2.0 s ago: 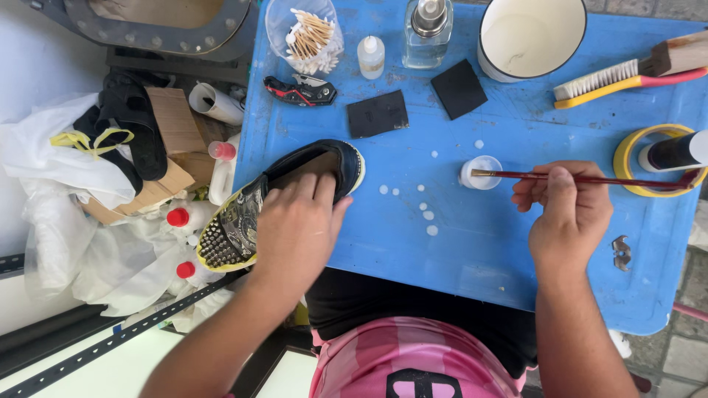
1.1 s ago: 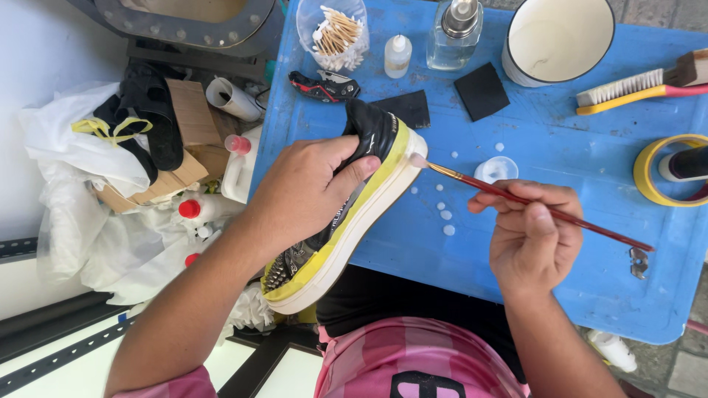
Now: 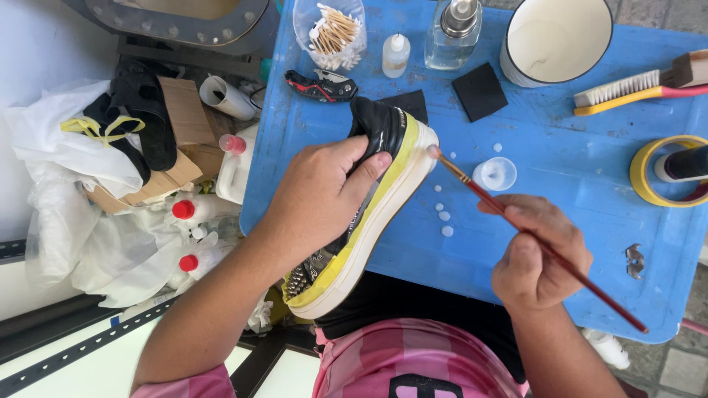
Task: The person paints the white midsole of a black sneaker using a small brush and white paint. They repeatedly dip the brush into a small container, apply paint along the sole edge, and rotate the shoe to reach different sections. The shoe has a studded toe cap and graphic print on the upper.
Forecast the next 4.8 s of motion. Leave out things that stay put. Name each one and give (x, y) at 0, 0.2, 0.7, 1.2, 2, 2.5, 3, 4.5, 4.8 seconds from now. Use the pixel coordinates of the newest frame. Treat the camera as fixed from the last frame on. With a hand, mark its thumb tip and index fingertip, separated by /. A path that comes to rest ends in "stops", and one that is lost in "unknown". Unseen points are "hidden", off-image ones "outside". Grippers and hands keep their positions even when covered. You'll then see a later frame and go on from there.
black studded sneaker with white sole: (361, 207) (363, 212) (362, 210) (364, 208) (363, 206) (360, 206) (358, 211) (316, 206) (310, 207)
thin red-handled paintbrush: (537, 239) (520, 233) (518, 272) (519, 266) (477, 265) (523, 232) (467, 289) (603, 193) (583, 191)
left hand: (387, 160)/(368, 172) (392, 161)/(370, 175) (385, 155)/(373, 166) (386, 153)/(375, 164) (385, 145)/(363, 164) (381, 144)/(364, 163) (379, 144)/(359, 166) (364, 194)/(338, 195) (325, 177)/(301, 191)
right hand: (523, 236)/(518, 214) (505, 228)/(503, 209) (509, 258)/(506, 235) (508, 255)/(505, 233) (469, 254)/(470, 235) (507, 231)/(508, 213) (452, 274)/(453, 257) (620, 192)/(593, 201) (606, 194)/(575, 198)

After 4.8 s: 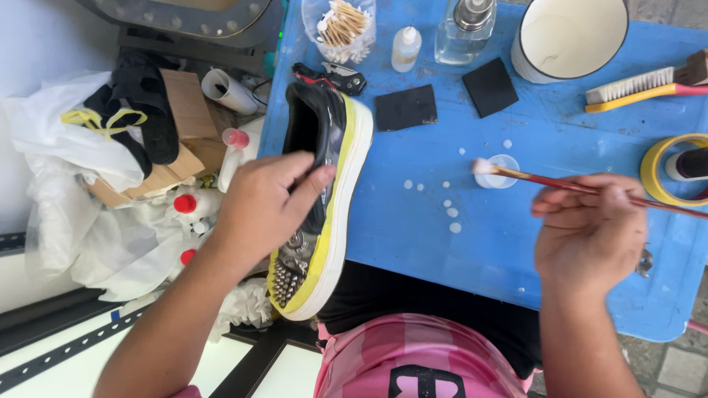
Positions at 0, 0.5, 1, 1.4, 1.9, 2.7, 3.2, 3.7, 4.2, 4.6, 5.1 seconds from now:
black studded sneaker with white sole: (317, 201) (342, 201) (355, 197) (358, 195) (361, 195) (361, 186) (358, 184) (364, 178) (387, 171) stops
thin red-handled paintbrush: (592, 190) (456, 251) (462, 291) (470, 295) (482, 287) (566, 246) (589, 204) (596, 184) (546, 219) (527, 276) (509, 280)
left hand: (333, 171)/(309, 185) (345, 165)/(338, 176) (349, 159)/(343, 176) (351, 155)/(335, 180) (354, 155)/(338, 178) (361, 154)/(341, 176) (365, 160)/(339, 176) (357, 148)/(342, 165) (384, 136)/(360, 162) (387, 137)/(377, 156) (381, 132)/(362, 158)
right hand: (615, 194)/(583, 197) (442, 248)/(440, 225) (446, 279)/(441, 256) (458, 290)/(456, 264) (462, 276)/(465, 253) (582, 255)/(571, 234) (564, 189)/(556, 195) (603, 182)/(579, 187) (563, 224)/(537, 211) (503, 264)/(489, 242) (502, 276)/(489, 252)

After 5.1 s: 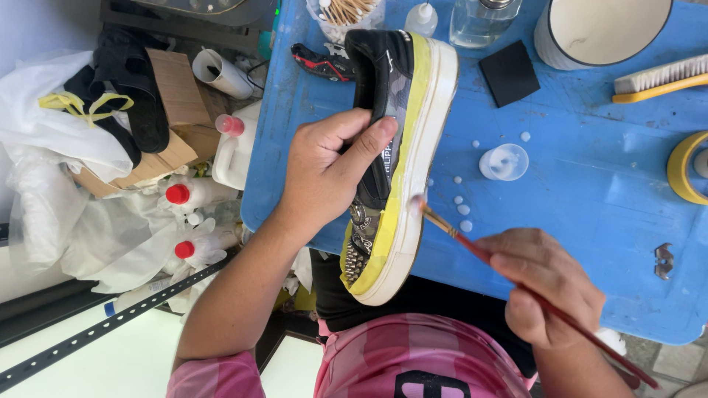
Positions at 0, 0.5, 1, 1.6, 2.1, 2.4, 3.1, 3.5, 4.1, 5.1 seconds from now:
black studded sneaker with white sole: (395, 166) (391, 157) (384, 154) (375, 150) (374, 146) (377, 148) (303, 181) (306, 184) (302, 174) (318, 134)
thin red-handled paintbrush: (534, 293) (553, 269) (541, 318) (552, 300) (566, 264) (523, 225) (615, 211) (606, 187) (594, 194) (560, 273)
left hand: (392, 125)/(369, 154) (391, 119)/(367, 149) (393, 112)/(368, 146) (375, 107)/(362, 131) (375, 105)/(363, 129) (377, 106)/(363, 132) (326, 139)/(303, 168) (336, 142)/(305, 169) (334, 152)/(312, 164) (318, 125)/(304, 141)
right hand: (528, 289)/(510, 259) (543, 267)/(526, 237) (519, 297)/(502, 269) (539, 280)/(516, 255) (563, 258)/(541, 238) (523, 230)/(508, 208) (584, 187)/(583, 191) (601, 179)/(578, 183) (629, 199)/(598, 201) (549, 269)/(527, 241)

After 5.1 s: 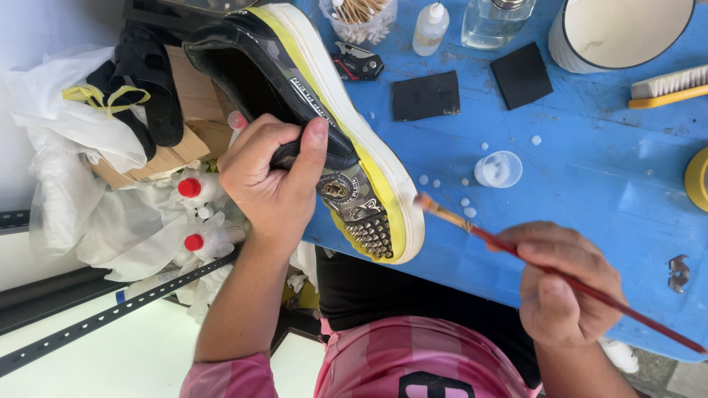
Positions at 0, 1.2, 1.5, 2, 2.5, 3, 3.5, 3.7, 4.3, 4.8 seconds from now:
black studded sneaker with white sole: (322, 133) (306, 134) (302, 141) (292, 140) (298, 163) (309, 175) (303, 174) (303, 174) (305, 172) (299, 158)
thin red-handled paintbrush: (561, 275) (550, 294) (540, 301) (546, 253) (618, 217) (566, 195) (627, 185) (635, 183) (597, 205) (533, 271)
left hand: (322, 124)/(308, 140) (305, 131)/(297, 144) (301, 130)/(294, 144) (291, 130)/(286, 147) (313, 130)/(296, 148) (335, 138)/(313, 150) (488, 183)/(535, 135) (507, 175)/(553, 135) (348, 168)/(312, 158) (317, 161)/(299, 153)
right hand: (550, 271)/(528, 243) (539, 283)/(519, 253) (527, 287)/(513, 263) (540, 256)/(523, 231) (611, 202)/(600, 202) (538, 184)/(545, 183) (585, 174)/(568, 180) (597, 174)/(577, 180) (639, 211)/(603, 218) (529, 273)/(513, 250)

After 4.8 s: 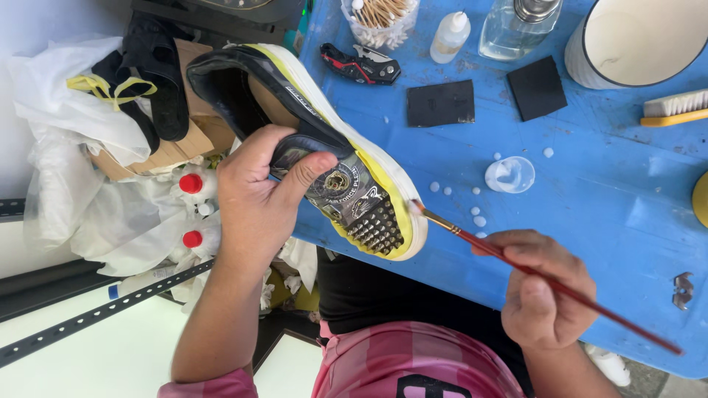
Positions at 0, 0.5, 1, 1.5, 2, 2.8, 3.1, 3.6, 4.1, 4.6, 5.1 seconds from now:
black studded sneaker with white sole: (313, 153) (312, 144) (305, 137) (302, 141) (303, 150) (289, 158) (303, 158) (298, 164) stops
thin red-handled paintbrush: (545, 277) (554, 267) (565, 253) (533, 294) (553, 243) (629, 243) (635, 229) (629, 204) (660, 181) (654, 182) (645, 201)
left hand: (333, 156)/(314, 147) (319, 149)/(304, 139) (308, 152)/(291, 140) (304, 134)/(288, 131) (296, 132)/(283, 132) (306, 119)/(286, 138) (318, 119)/(283, 116) (514, 208)/(533, 117) (514, 200)/(554, 119) (521, 202)/(560, 118) (307, 139)/(279, 136)
right hand: (542, 280)/(525, 255) (550, 266)/(534, 241) (554, 244)/(536, 225) (538, 295)/(525, 262) (554, 251)/(537, 231) (649, 251)/(648, 251) (626, 217)/(640, 224) (577, 194)/(592, 185) (599, 180)/(612, 175) (614, 175)/(610, 181) (671, 201)/(657, 213)

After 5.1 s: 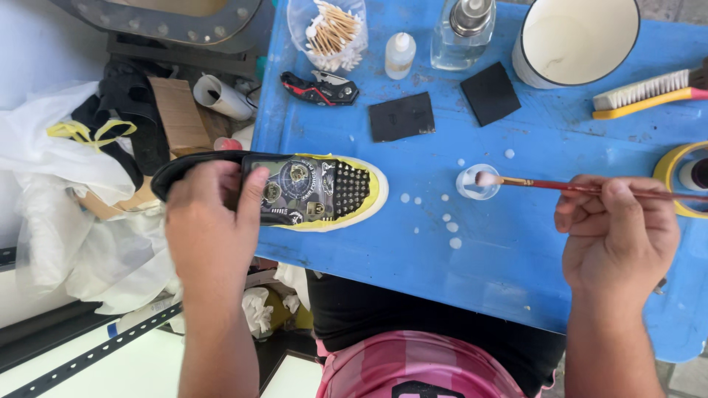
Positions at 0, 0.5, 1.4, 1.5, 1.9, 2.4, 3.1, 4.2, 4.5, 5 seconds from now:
black studded sneaker with white sole: (270, 191) (263, 189) (272, 190) (274, 190) (272, 189) (269, 190) (282, 196) (271, 202) (293, 200) (292, 190)
thin red-handled paintbrush: (594, 189) (540, 230) (516, 284) (517, 274) (467, 286) (471, 294) (566, 272) (562, 182) (538, 211) (485, 294)
left hand: (267, 166)/(240, 167) (240, 175)/(234, 181) (237, 175)/(239, 187) (236, 176)/(239, 187) (233, 172)/(241, 190) (235, 175)/(241, 193) (255, 184)/(254, 184) (254, 199)/(253, 198) (247, 194)/(253, 190) (237, 177)/(246, 174)
right hand: (617, 187)/(606, 200) (534, 232)/(539, 220) (502, 283)/(522, 267) (501, 277)/(517, 264) (453, 284)/(468, 281) (457, 282)/(474, 276) (541, 278)/(575, 270) (589, 183)/(581, 193) (540, 211)/(534, 206) (482, 295)/(494, 274)

